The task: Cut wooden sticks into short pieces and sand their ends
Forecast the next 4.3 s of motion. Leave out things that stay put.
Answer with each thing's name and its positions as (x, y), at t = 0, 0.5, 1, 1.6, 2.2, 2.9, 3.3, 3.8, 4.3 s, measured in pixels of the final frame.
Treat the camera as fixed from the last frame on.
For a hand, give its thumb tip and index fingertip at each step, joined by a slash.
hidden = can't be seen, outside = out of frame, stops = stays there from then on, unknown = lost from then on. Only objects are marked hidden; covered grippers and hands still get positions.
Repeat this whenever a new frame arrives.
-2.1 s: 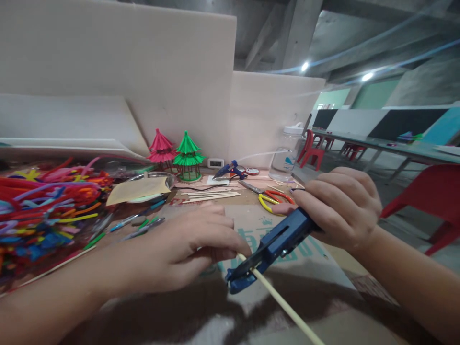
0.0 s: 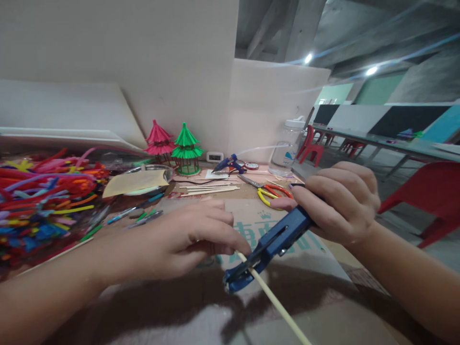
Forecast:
blue pipe cutter: (270, 246) (270, 249) (270, 249) (257, 212) (247, 197) (236, 218) (233, 217) (243, 218) (254, 169)
thin wooden stick: (273, 298) (271, 300) (273, 301) (276, 193) (240, 172) (211, 220) (210, 223) (201, 209) (198, 245)
left hand: (223, 243)/(244, 266) (224, 244)/(245, 269) (222, 246)/(246, 270) (235, 220)/(227, 240) (224, 189)/(213, 210) (221, 214)/(233, 178) (220, 217)/(237, 187) (215, 204)/(227, 177) (226, 225)/(238, 208)
right hand: (276, 203)/(285, 198) (276, 205)/(287, 205) (276, 207)/(287, 205) (265, 208)/(264, 204) (241, 214)/(254, 222) (238, 238)/(250, 239) (234, 241)/(249, 241) (239, 234)/(251, 232) (231, 185)/(234, 183)

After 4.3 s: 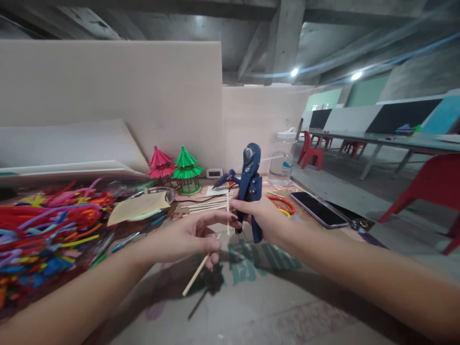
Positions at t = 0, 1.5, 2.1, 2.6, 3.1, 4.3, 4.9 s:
blue pipe cutter: (249, 187) (233, 257) (237, 249) (241, 210) (238, 217) (255, 244) (256, 252)
thin wooden stick: (199, 269) (192, 233) stops
thin wooden stick: hidden hidden (211, 176) (222, 171) (225, 191) (292, 301) (275, 313)
left hand: (226, 246)/(238, 226) (203, 217)/(203, 210) (198, 200)/(201, 202) (194, 195)/(199, 203) (209, 215)/(218, 210) (210, 252)/(223, 272) (212, 257)/(228, 278)
right hand: (228, 204)/(233, 201) (254, 247)/(238, 233) (255, 244)/(239, 231) (231, 229)/(230, 221) (227, 238)/(225, 233) (268, 199)/(261, 202) (268, 205)/(265, 208)

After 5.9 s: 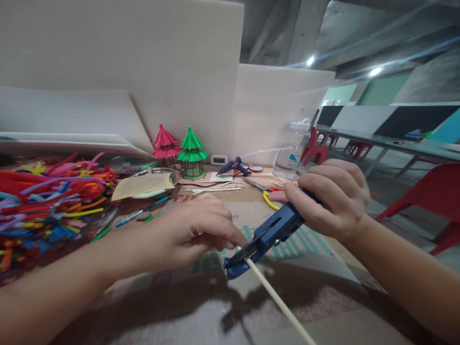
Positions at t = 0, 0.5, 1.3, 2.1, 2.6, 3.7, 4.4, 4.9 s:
blue pipe cutter: (265, 239) (265, 237) (259, 235) (274, 222) (273, 228) (275, 236) (274, 233) (272, 230)
thin wooden stick: (277, 297) (281, 297) (285, 294) (303, 292) (289, 297) (276, 304) (275, 301) (275, 300)
left hand: (228, 239)/(239, 257) (224, 236)/(237, 256) (248, 270)/(271, 226) (242, 232)/(246, 244) (233, 229)/(245, 247) (236, 239)/(248, 257) (231, 233)/(247, 252) (227, 228)/(245, 247)
right hand: (283, 187)/(282, 196) (276, 195)/(281, 196) (279, 200)/(274, 190) (291, 187)/(294, 185) (286, 193)/(292, 188) (282, 192)/(297, 192) (283, 186)/(296, 186) (284, 186)/(298, 183)

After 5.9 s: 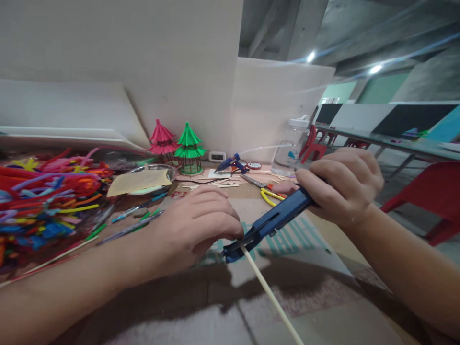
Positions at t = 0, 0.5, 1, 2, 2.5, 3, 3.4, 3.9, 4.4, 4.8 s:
blue pipe cutter: (269, 224) (269, 225) (269, 225) (269, 228) (270, 226) (270, 225) (269, 225) (268, 225) (246, 206) (238, 208)
thin wooden stick: (272, 295) (272, 296) (272, 295) (274, 296) (271, 297) (271, 297) (271, 297) (271, 296) (251, 185) (219, 205)
left hand: (228, 222)/(241, 241) (229, 222)/(241, 241) (229, 223)/(242, 240) (233, 235)/(243, 247) (230, 231)/(243, 247) (230, 230)/(243, 245) (229, 228)/(243, 244) (229, 229)/(244, 244) (223, 211)/(225, 212) (221, 212)/(234, 179)
right hand: (282, 182)/(294, 179) (286, 179)/(293, 180) (282, 188)/(288, 183) (279, 185)/(290, 183) (283, 187)/(292, 183) (282, 183)/(293, 182) (281, 183)/(292, 182) (282, 188)/(290, 183) (257, 207)/(259, 203) (240, 220)/(247, 219)

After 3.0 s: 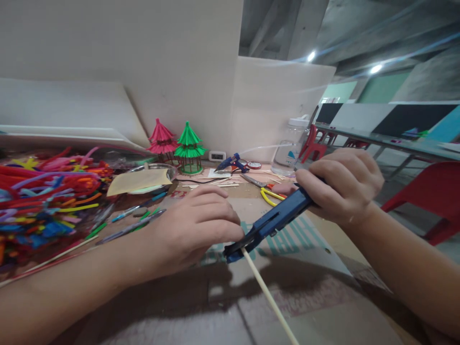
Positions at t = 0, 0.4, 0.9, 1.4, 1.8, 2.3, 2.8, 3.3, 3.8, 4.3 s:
blue pipe cutter: (270, 224) (269, 225) (268, 225) (246, 206) (238, 208) (236, 211) (234, 213) (225, 249) (224, 251) (231, 240)
thin wooden stick: (270, 296) (270, 296) (270, 296) (251, 186) (218, 206) (216, 211) (213, 216) (215, 211) (216, 207) (217, 203)
left hand: (229, 230)/(243, 244) (228, 228)/(242, 243) (229, 229)/(243, 244) (223, 211)/(224, 212) (221, 211)/(234, 178) (224, 219)/(237, 195) (223, 215)/(234, 190) (242, 182)/(248, 179) (241, 181)/(249, 178) (210, 177)/(210, 173)
right hand: (282, 183)/(292, 182) (281, 183)/(292, 182) (282, 187)/(289, 183) (257, 206)/(258, 203) (240, 220)/(247, 219) (236, 224)/(247, 225) (235, 223)/(246, 223) (240, 236)/(235, 224) (242, 241)/(238, 228) (249, 231)/(236, 219)

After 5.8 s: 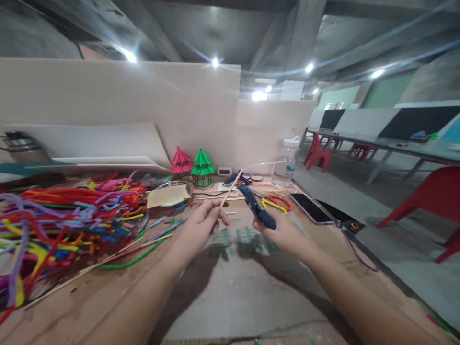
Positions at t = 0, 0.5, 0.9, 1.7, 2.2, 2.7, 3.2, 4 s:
blue pipe cutter: (257, 208) (251, 215) (241, 214) (245, 216) (247, 216) (246, 222) (248, 224) (250, 225)
thin wooden stick: (230, 190) (236, 193) (241, 185) (242, 200) (249, 211) (255, 224) (256, 233) (258, 238)
left hand: (223, 206)/(225, 210) (225, 207)/(226, 214) (225, 195)/(230, 199) (224, 212)/(226, 219) (225, 214)/(229, 219) (225, 219)/(228, 225) (225, 220)/(233, 224) (227, 224)/(233, 227)
right hand: (254, 222)/(256, 222) (253, 225)/(254, 212) (249, 217)/(246, 201) (251, 218)/(249, 208) (259, 215)/(252, 205) (257, 213)/(251, 204) (258, 209)/(254, 203) (256, 210)/(254, 207)

